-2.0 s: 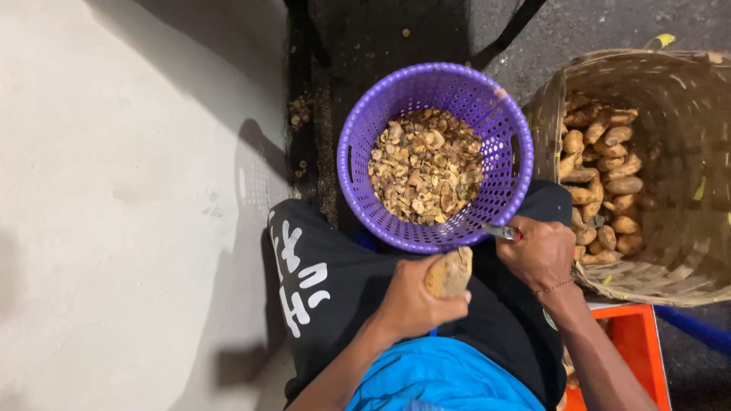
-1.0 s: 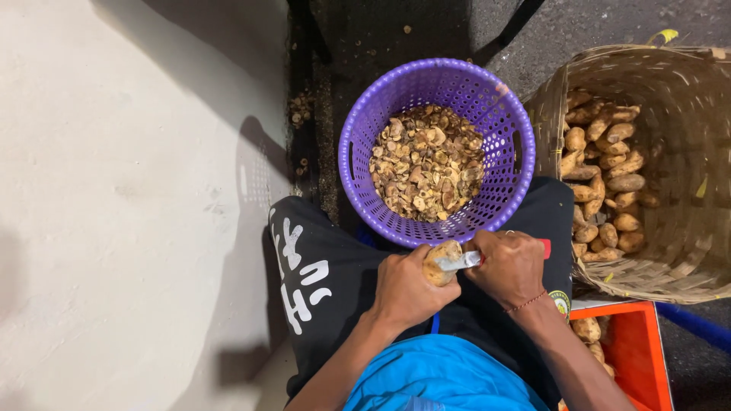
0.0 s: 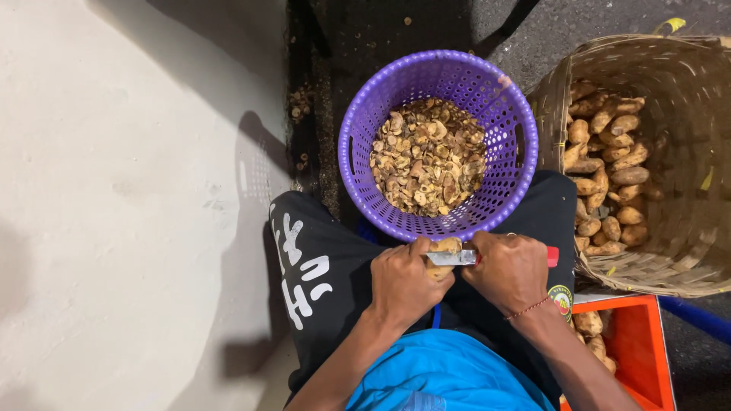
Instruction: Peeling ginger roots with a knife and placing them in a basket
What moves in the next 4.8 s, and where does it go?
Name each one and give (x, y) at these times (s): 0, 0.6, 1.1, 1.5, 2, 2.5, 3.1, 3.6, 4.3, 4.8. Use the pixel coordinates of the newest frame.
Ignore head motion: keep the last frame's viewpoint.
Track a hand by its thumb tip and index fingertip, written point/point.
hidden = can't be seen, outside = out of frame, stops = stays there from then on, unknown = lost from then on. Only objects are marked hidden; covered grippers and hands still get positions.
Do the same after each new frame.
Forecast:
red-handled knife: (482, 258) (527, 233) (516, 240) (485, 260) (495, 257) (492, 248) (492, 251) (481, 261) (484, 250) (502, 243)
left hand: (451, 266)/(428, 254) (459, 270)/(433, 258) (451, 273)/(433, 247) (446, 263)/(429, 250) (456, 268)/(436, 253) (449, 267)/(434, 254) (461, 275)/(440, 259) (456, 275)/(438, 263) stops
right hand: (470, 255)/(483, 257) (513, 238)/(525, 239) (503, 239)/(508, 241) (468, 255)/(483, 257) (480, 249)/(489, 256) (482, 253)/(493, 255) (478, 247)/(485, 252) (467, 261)/(479, 260) (471, 245)/(482, 251) (490, 242)/(498, 246)

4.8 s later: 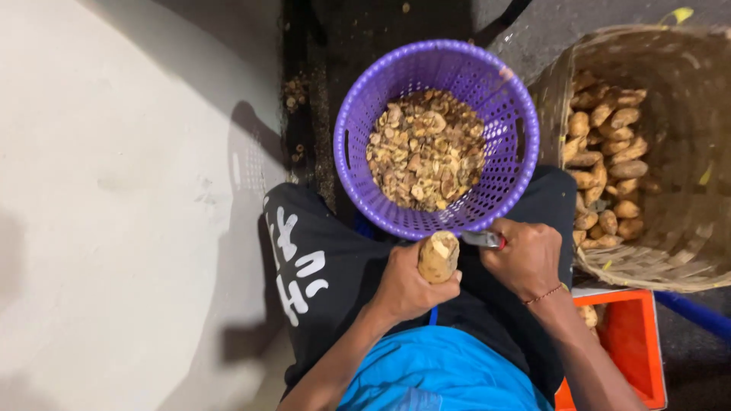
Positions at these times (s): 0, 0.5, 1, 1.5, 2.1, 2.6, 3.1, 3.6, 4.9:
red-handled knife: (503, 241) (478, 261) (475, 252) (472, 249) (473, 246) (477, 243) (480, 245) (515, 226) (476, 250)
right hand: (490, 240)/(498, 244) (469, 253)/(480, 261) (460, 246)/(471, 252) (458, 248)/(469, 249) (457, 242)/(473, 250) (462, 237)/(472, 240) (464, 238)/(478, 245) (503, 227)/(509, 238) (467, 245)/(475, 247)

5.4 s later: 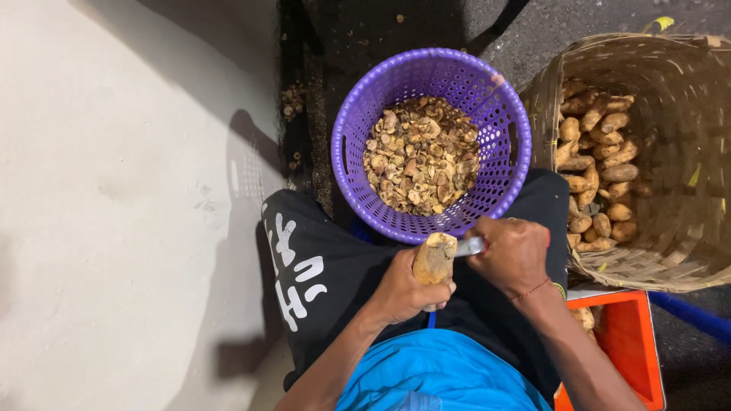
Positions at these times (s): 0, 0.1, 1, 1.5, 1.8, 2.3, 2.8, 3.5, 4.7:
tan ginger root: (434, 263) (439, 272) (432, 257) (431, 261) (456, 275) (429, 249) (432, 252) (429, 252) (438, 259)
red-handled knife: (485, 244) (503, 226) (474, 256) (476, 245) (494, 229) (476, 254) (471, 255) (467, 248) (473, 245)
left hand: (450, 294)/(449, 283) (452, 300)/(449, 287) (452, 289)/(449, 279) (447, 294)/(446, 281) (471, 305)/(464, 278) (449, 273)/(431, 263) (448, 274)/(431, 266) (440, 269)/(427, 259) (449, 275)/(435, 257)
right hand: (473, 242)/(482, 243) (497, 230)/(505, 229) (460, 249)/(472, 254) (460, 239)/(475, 245) (486, 233)/(496, 242) (463, 253)/(473, 251) (460, 252)/(470, 256) (454, 246)/(466, 247) (461, 245)/(469, 246)

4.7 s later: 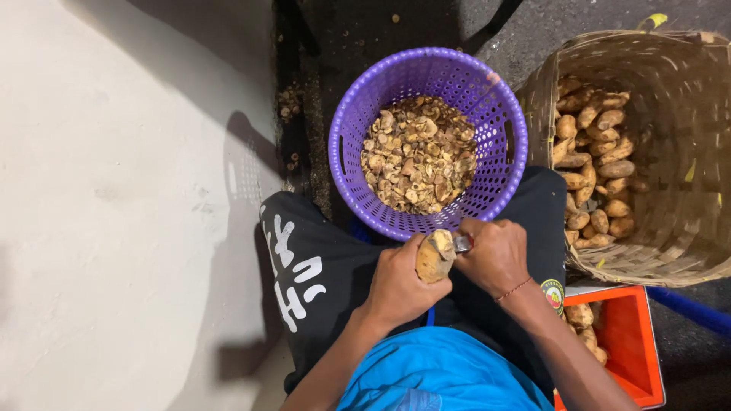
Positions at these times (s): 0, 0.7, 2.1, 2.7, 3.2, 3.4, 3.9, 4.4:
tan ginger root: (434, 258) (418, 242) (429, 261) (426, 257) (434, 281) (429, 264) (421, 245) (424, 254)
red-handled knife: (469, 243) (484, 222) (472, 254) (466, 247) (484, 225) (509, 225) (469, 251) (464, 254)
left hand: (445, 273)/(431, 256) (442, 265)/(425, 246) (443, 288)/(440, 272) (444, 271)/(431, 254) (453, 311)/(447, 291) (446, 286)/(437, 269) (436, 268)/(427, 260) (444, 274)/(441, 266)
right hand: (457, 244)/(465, 244) (473, 226)/(482, 235) (454, 244)/(471, 254) (456, 249)/(466, 251) (469, 232)/(486, 230) (499, 230)/(510, 237) (457, 250)/(466, 248) (455, 253)/(466, 252)

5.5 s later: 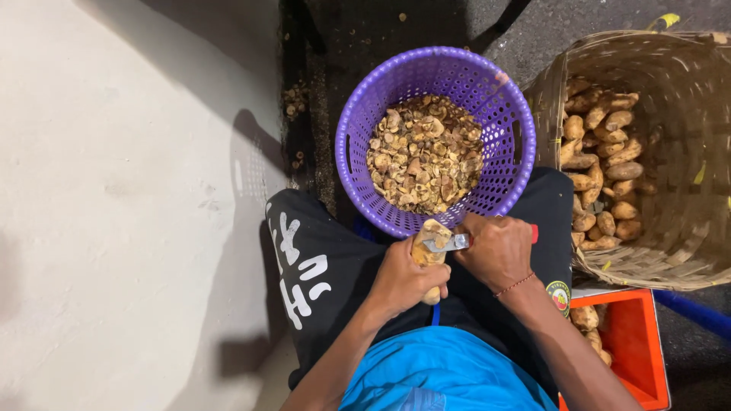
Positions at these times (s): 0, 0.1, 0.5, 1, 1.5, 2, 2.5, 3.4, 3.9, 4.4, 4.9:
red-handled knife: (472, 240) (468, 240) (523, 213) (510, 229) (477, 258) (481, 246) (479, 244) (475, 257) (478, 252) (497, 243) (474, 260)
left hand: (447, 274)/(440, 270) (438, 258)/(425, 249) (466, 271)/(455, 258) (448, 276)/(445, 257) (451, 273)/(440, 261) (453, 271)/(441, 265) (451, 272)/(438, 261) (454, 275)/(438, 262) (457, 280)/(439, 267) (453, 272)/(438, 254) (454, 274)/(441, 255)
right hand: (460, 238)/(468, 238) (459, 238)/(469, 241) (516, 216)/(525, 225) (496, 229)/(507, 232) (462, 256)/(479, 258) (472, 243)/(482, 246) (471, 245)/(481, 246) (461, 256)/(477, 257) (467, 250)/(479, 250) (484, 243)/(497, 247) (462, 255)/(478, 260)

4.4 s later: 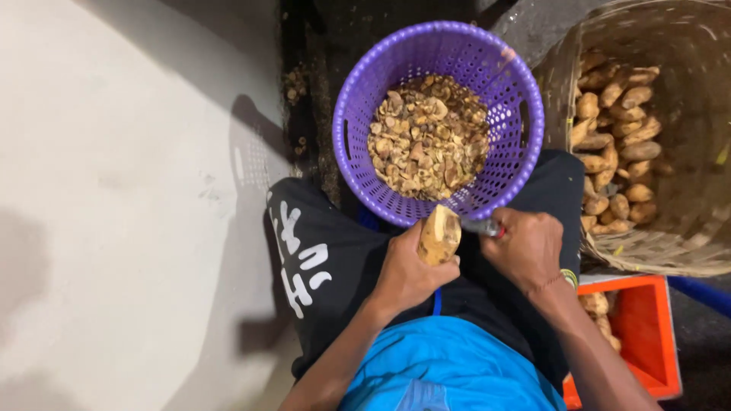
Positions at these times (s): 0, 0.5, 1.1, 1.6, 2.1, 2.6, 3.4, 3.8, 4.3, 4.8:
tan ginger root: (439, 236) (438, 233) (478, 274) (421, 229) (418, 226) (418, 228) (420, 226) (420, 228) (390, 232) (437, 222)
red-handled knife: (501, 231) (478, 248) (508, 206) (503, 213) (508, 215) (507, 216) (506, 218) (506, 219) (506, 220) (503, 253)
left hand: (454, 262)/(439, 244) (455, 265)/(442, 245) (493, 311)/(494, 274) (448, 252)/(441, 238) (449, 248)/(441, 235) (414, 221)/(433, 219) (411, 226)/(431, 207) (407, 225)/(436, 218) (363, 213)/(409, 226) (424, 220)/(434, 198)
right hand: (488, 231)/(501, 235) (465, 243)/(481, 249) (502, 212)/(511, 212) (498, 215)/(503, 224) (504, 220)/(505, 226) (504, 221)/(505, 229) (503, 220)/(503, 228) (505, 223)/(501, 232) (504, 220)/(504, 232) (452, 248)/(454, 217)

